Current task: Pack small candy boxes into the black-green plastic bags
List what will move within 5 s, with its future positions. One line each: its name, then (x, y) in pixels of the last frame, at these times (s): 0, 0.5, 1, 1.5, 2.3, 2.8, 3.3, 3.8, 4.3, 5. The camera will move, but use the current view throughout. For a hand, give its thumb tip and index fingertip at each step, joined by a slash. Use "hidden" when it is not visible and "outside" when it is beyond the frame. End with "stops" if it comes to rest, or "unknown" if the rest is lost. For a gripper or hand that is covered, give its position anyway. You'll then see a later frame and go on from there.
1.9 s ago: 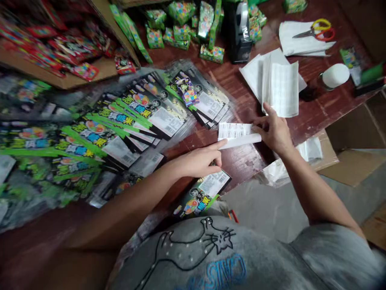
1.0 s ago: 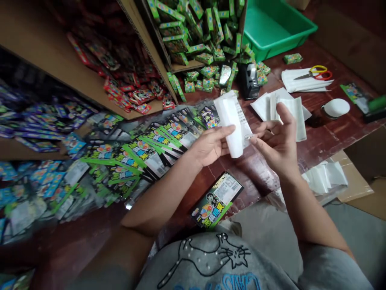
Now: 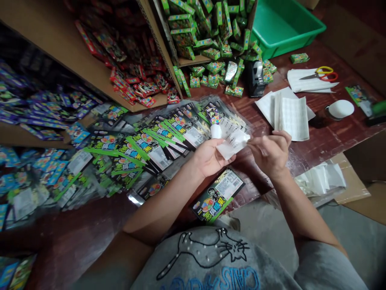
white sticker sheet: (231, 141) (217, 150) stops
black-green plastic bag: (218, 196) (218, 202) (178, 232) (149, 253) (119, 235) (127, 275) (116, 286) (105, 289) outside outside
left hand: (227, 139)/(230, 135) (236, 182)/(243, 175) (192, 198)/(190, 194) (175, 210)/(173, 204) (127, 236)/(112, 213) (157, 234)/(149, 212) (143, 227)/(144, 219) (139, 223)/(141, 224) (134, 242)/(139, 230) (145, 232)/(157, 214)
right hand: (250, 146)/(257, 139) (250, 174)/(256, 135) (217, 199)/(206, 157) unknown

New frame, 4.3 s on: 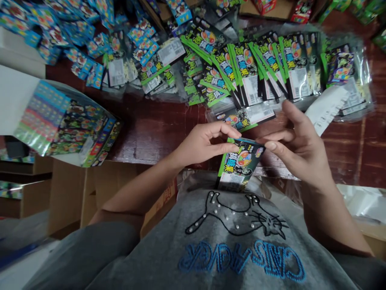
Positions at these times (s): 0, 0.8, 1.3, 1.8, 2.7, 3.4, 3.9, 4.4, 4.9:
black-green plastic bag: (239, 164) (223, 158) (114, 153) (72, 130) hidden hidden hidden hidden hidden
black-green plastic bag: hidden hidden hidden hidden (242, 86) (202, 108) (189, 137) (182, 142) (190, 123)
left hand: (240, 147)/(236, 141) (227, 148)/(237, 140) (124, 145)/(105, 147) (83, 127)/(56, 115) (100, 112)/(49, 94) (124, 99)/(190, 98) (189, 119)/(194, 125) (195, 140)/(194, 136) (183, 110)/(183, 112)
right hand: (264, 146)/(281, 102) (236, 142)/(227, 141) (193, 115)/(176, 91) unknown

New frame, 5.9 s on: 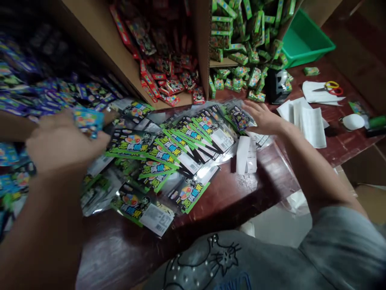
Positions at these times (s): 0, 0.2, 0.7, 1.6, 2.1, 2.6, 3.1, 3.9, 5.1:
black-green plastic bag: (144, 209) (144, 209) (144, 209) (144, 209) (144, 209) (144, 209) (166, 207) (179, 235) (189, 227)
blue candy box: (88, 122) (195, 165) (215, 204) (215, 204) (214, 199) (213, 194) (217, 205) (213, 208) (218, 218)
purple candy box: (241, 119) (239, 121) (239, 203) (235, 197) (235, 197) (235, 197) (235, 197) (226, 206) (228, 211)
red candy box: hidden hidden hidden (234, 142) (257, 195) (251, 196) (244, 199) hidden hidden
green candy box: hidden hidden hidden (288, 147) (265, 209) (268, 194) (257, 200) (250, 202) (246, 198)
left hand: (114, 127)/(88, 103) (183, 172)/(193, 164) (216, 164)/(213, 166) (225, 149)/(238, 139) (258, 202)/(263, 183) (251, 209)/(257, 186) (161, 227)/(184, 206) (203, 242)/(190, 211) (212, 235)/(206, 205)
right hand: (246, 130)/(240, 106) (244, 129)/(230, 111) (241, 212)/(224, 188) (287, 139)/(286, 151) (268, 219)/(272, 182) (269, 206)/(266, 179) (257, 217)/(252, 186) (220, 224)/(210, 197) (228, 229)/(215, 207)

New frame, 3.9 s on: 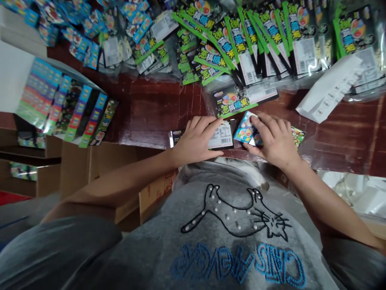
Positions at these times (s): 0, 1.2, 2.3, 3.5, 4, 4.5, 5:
black-green plastic bag: (204, 136) (214, 136) (219, 136) (229, 135) (245, 132) (255, 127) (269, 123)
blue candy box: (245, 129) (246, 140) hidden hidden hidden hidden hidden
green candy box: (296, 137) (291, 134) hidden (262, 141) hidden hidden hidden
left hand: (220, 152)/(223, 118) (229, 154)/(239, 123) (236, 157)/(246, 127) (246, 152)/(252, 118) (251, 113)/(256, 95) (252, 103)/(253, 102) (275, 100)/(270, 102)
right hand: (245, 146)/(249, 116) (250, 154)/(248, 128) (252, 156)/(250, 131) (261, 153)/(259, 126) (271, 118)/(269, 110) (276, 113)/(277, 107) (293, 104)/(288, 109)

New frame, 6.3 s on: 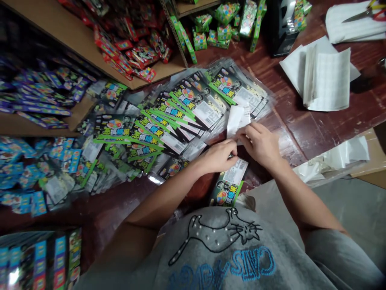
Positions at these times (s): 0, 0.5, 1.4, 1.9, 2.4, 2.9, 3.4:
white sticker sheet: (238, 121) (237, 130) (234, 135) stops
black-green plastic bag: (229, 181) (230, 193) (188, 177) (185, 220) (181, 228) (176, 233) (171, 239)
left hand: (234, 157)/(235, 158) (232, 171)/(234, 169) (176, 209)/(161, 187) (187, 218)/(172, 192) (163, 207)/(160, 202) (163, 208)/(164, 205) (157, 215)/(163, 208)
right hand: (241, 132)/(241, 135) (239, 174)/(234, 153) (213, 180)/(230, 151) (196, 200)/(187, 171) (190, 205)/(191, 175) (173, 208)/(174, 170) (176, 221)/(167, 185)

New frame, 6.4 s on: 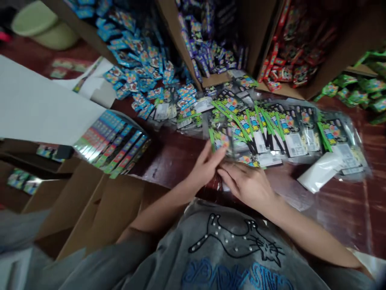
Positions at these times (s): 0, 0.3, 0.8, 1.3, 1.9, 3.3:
black-green plastic bag: (222, 151) (220, 175) (209, 171) (204, 161) (201, 155) (201, 155)
left hand: (225, 147)/(229, 140) (226, 163)/(231, 162) (214, 169)/(215, 169) (200, 159)/(199, 151) (190, 104)/(180, 97) (245, 185)/(256, 157)
right hand: (231, 164)/(227, 158) (232, 156)/(231, 149) (223, 161)/(222, 159) (212, 152)/(215, 153) (203, 94)/(210, 87) (253, 183)/(275, 160)

